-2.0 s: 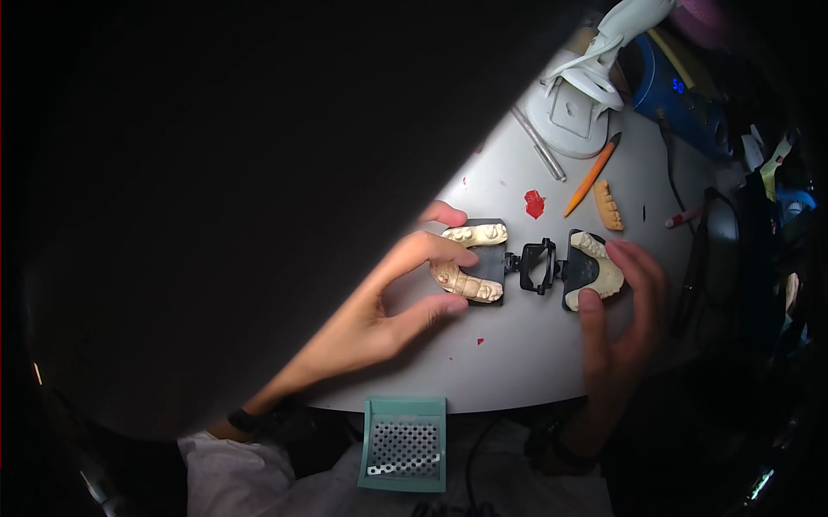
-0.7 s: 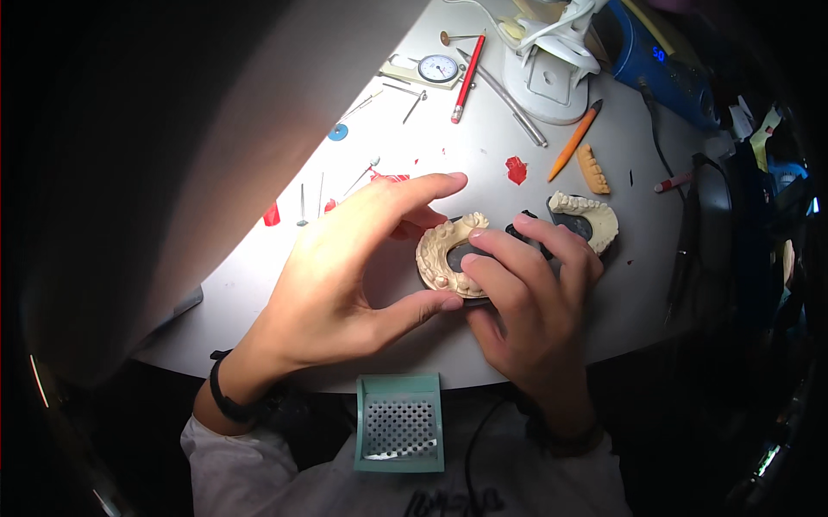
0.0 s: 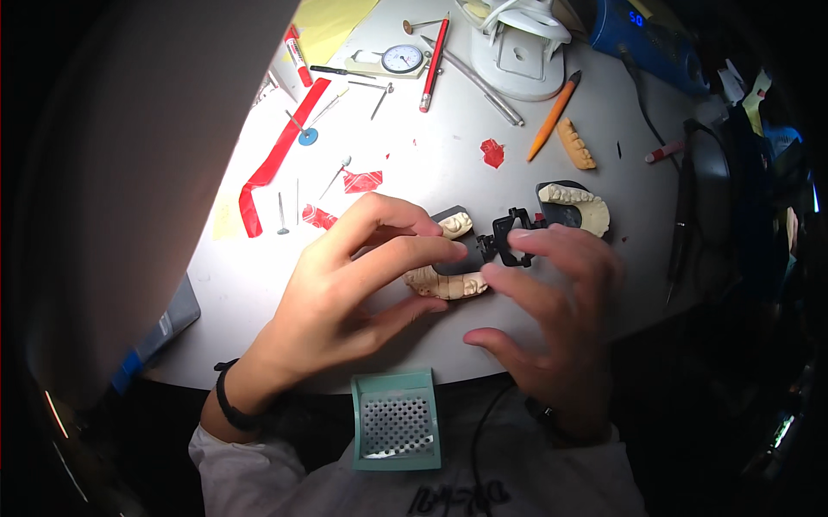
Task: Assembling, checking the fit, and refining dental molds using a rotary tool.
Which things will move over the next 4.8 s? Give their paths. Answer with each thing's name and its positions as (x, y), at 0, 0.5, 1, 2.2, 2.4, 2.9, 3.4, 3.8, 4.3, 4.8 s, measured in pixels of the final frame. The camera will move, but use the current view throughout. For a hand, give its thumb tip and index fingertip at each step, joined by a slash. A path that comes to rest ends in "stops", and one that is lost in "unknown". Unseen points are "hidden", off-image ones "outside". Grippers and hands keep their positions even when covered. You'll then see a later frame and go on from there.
hinged articulator with dental casts: (507, 238) (516, 230) (520, 227) (518, 218) (517, 220) (533, 226) (527, 233) (512, 213) (509, 192) (483, 192)
black rotary handpiece: (682, 226) (697, 205) (591, 332) (562, 328) (565, 320) (573, 328) (560, 353) (613, 367) (590, 365) (515, 384)
small ivory dental crown: (457, 286) (462, 276) (468, 291) (468, 244) (463, 253) (463, 262) (467, 270) (464, 277) (472, 275) (439, 264)
left hand: (433, 316)/(453, 253) (438, 298)/(459, 209) (433, 309)/(452, 262) (448, 332)/(440, 225) (441, 329)/(434, 238) (443, 330)/(444, 243) (447, 327)/(452, 251) (442, 319)/(438, 233) (438, 298)/(387, 188) (431, 300)/(449, 239)
right hand: (509, 309)/(523, 268) (687, 232)/(693, 226) (527, 314)/(565, 272) (462, 303)/(516, 238) (456, 312)/(508, 244) (454, 313)/(506, 260) (455, 310)/(498, 286) (499, 399)/(539, 291) (493, 380)/(544, 313) (456, 355)/(507, 304)

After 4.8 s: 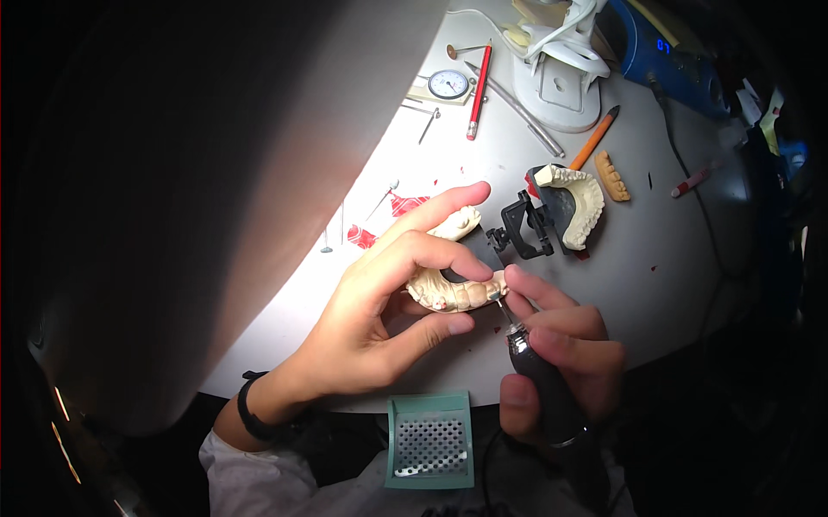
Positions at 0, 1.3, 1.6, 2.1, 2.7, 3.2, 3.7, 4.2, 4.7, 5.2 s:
black rotary handpiece: (555, 403) (543, 415) (535, 420) (536, 422) (535, 420) (529, 426) (535, 430) (545, 429) (535, 421) (598, 377)
small ivory dental crown: (476, 293) (485, 309) (481, 309) (482, 308) (483, 309) (480, 314) (480, 314) (484, 313) (475, 310) (465, 284)
left hand: (466, 328)/(487, 271) (466, 330)/(461, 298) (463, 331)/(459, 298) (463, 326)/(453, 299) (463, 329)/(459, 300) (458, 333)/(455, 305) (456, 334)/(455, 303) (459, 333)/(458, 302) (456, 330)/(455, 300) (457, 310)/(452, 277)
right hand: (489, 379)/(540, 333) (478, 386)/(530, 354) (471, 389)/(522, 355) (478, 385)/(526, 350) (478, 388)/(528, 349) (475, 393)/(524, 354) (479, 394)/(527, 354) (487, 396)/(533, 355) (479, 389)/(523, 349) (603, 404)/(602, 322)

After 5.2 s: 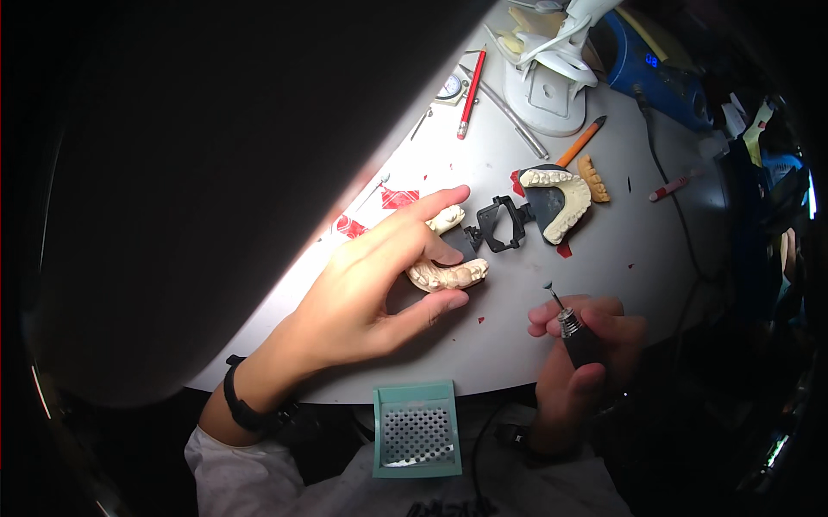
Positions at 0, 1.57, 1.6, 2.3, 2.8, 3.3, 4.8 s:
hinged articulator with dental casts: (499, 225) (508, 222) (506, 221) (509, 221) (501, 229) (518, 244) (499, 266)
black rotary handpiece: (586, 359) (686, 251) stops
small ivory dental crown: (462, 275) (461, 275) (462, 274) (460, 275) (466, 235) hidden hidden
left hand: (453, 300)/(451, 268) (440, 289)/(438, 272) (439, 288)/(437, 272) (445, 291)/(439, 267) (435, 270)/(435, 230) (374, 273)/(377, 257) (539, 457)/(557, 396)
right hand: (592, 383)/(587, 313) (486, 287)/(478, 275) (485, 285)/(477, 272) (479, 288)/(471, 269) (475, 274)/(470, 221) (457, 254)/(465, 210) (746, 105)/(724, 96)

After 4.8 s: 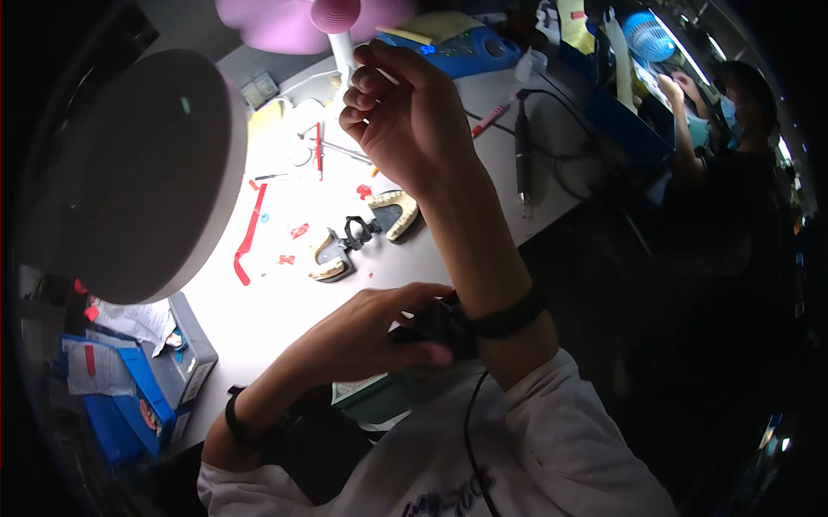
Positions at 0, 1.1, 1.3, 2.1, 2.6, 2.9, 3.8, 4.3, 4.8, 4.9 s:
hinged articulator with dental casts: (360, 231) (360, 231) (360, 231) (334, 228) hidden hidden (323, 217) (318, 212) stops
left hand: (445, 352)/(441, 302) (312, 288)/(299, 249) (331, 291)/(310, 226) (309, 261)/(295, 224) (280, 271)/(280, 251) (286, 280)/(260, 244) (291, 268)/(269, 235) (284, 265)/(271, 224) (293, 275)/(263, 235) (296, 271)/(263, 229)
right hand: (379, 48)/(357, 65) (334, 258)/(337, 243) (312, 227)/(324, 216) (335, 263)/(313, 232) (299, 237)/(280, 206) (297, 240)/(282, 210) (315, 252)/(301, 218) (304, 239)/(298, 224) (305, 221)/(299, 212) (304, 222)/(299, 213)

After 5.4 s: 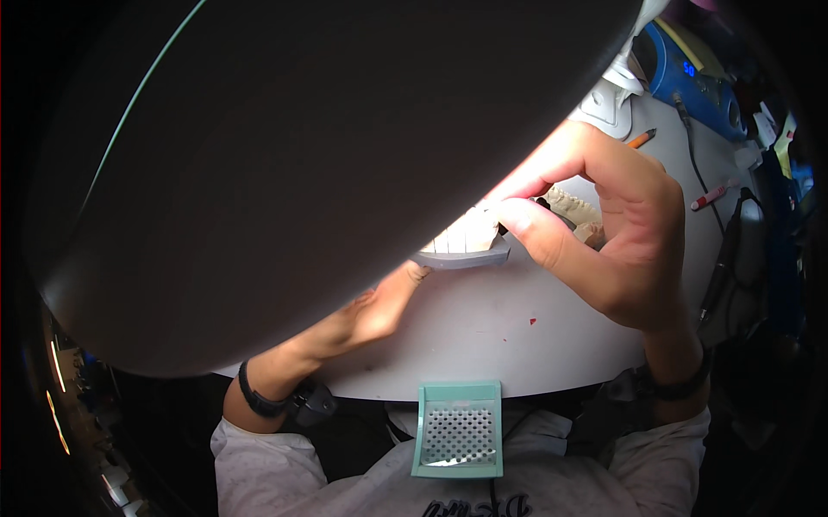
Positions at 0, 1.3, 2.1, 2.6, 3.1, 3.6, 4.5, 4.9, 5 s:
hinged articulator with dental casts: (536, 204) (545, 211) (547, 205) (583, 230) (587, 233) hidden hidden hidden hidden
left hand: (427, 263)/(426, 209) (428, 264)/(417, 182) (438, 276)/(416, 200) (436, 275)/(412, 198) (433, 277)/(409, 201) (436, 277)/(412, 197) (434, 278)/(408, 200) (431, 280)/(405, 207) (436, 278)/(411, 204)
right hand: (525, 210)/(523, 203) (504, 218)/(505, 194) (512, 217)/(507, 195) (525, 237)/(516, 196) (537, 239)/(518, 202) (538, 250)/(521, 206) stops

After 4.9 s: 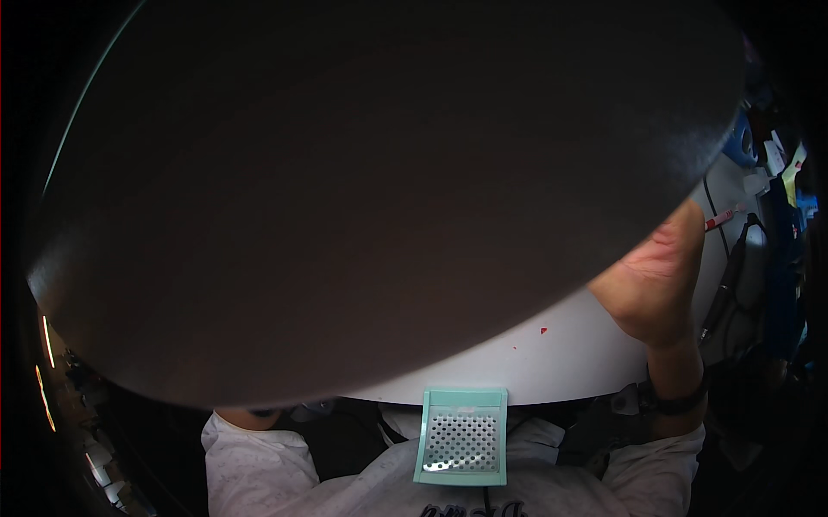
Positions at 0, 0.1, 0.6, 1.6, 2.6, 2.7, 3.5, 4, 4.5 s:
hinged articulator with dental casts: hidden hidden hidden hidden (602, 236) (601, 236) (536, 257) (521, 256) (536, 258)
left hand: (447, 281)/(428, 204) (452, 280)/(435, 202) (458, 280)/(445, 204) (452, 285)/(438, 212) (458, 275)/(461, 194) (463, 278)/(463, 192) (454, 307)/(496, 253) (427, 294)/(447, 239) (440, 254)/(454, 201)
right hand: (562, 265)/(558, 212) (562, 265)/(558, 212) (569, 264)/(563, 213) (571, 259)/(557, 215) (555, 237)/(543, 200) (555, 237)/(543, 201) (573, 193)/(576, 188) unknown

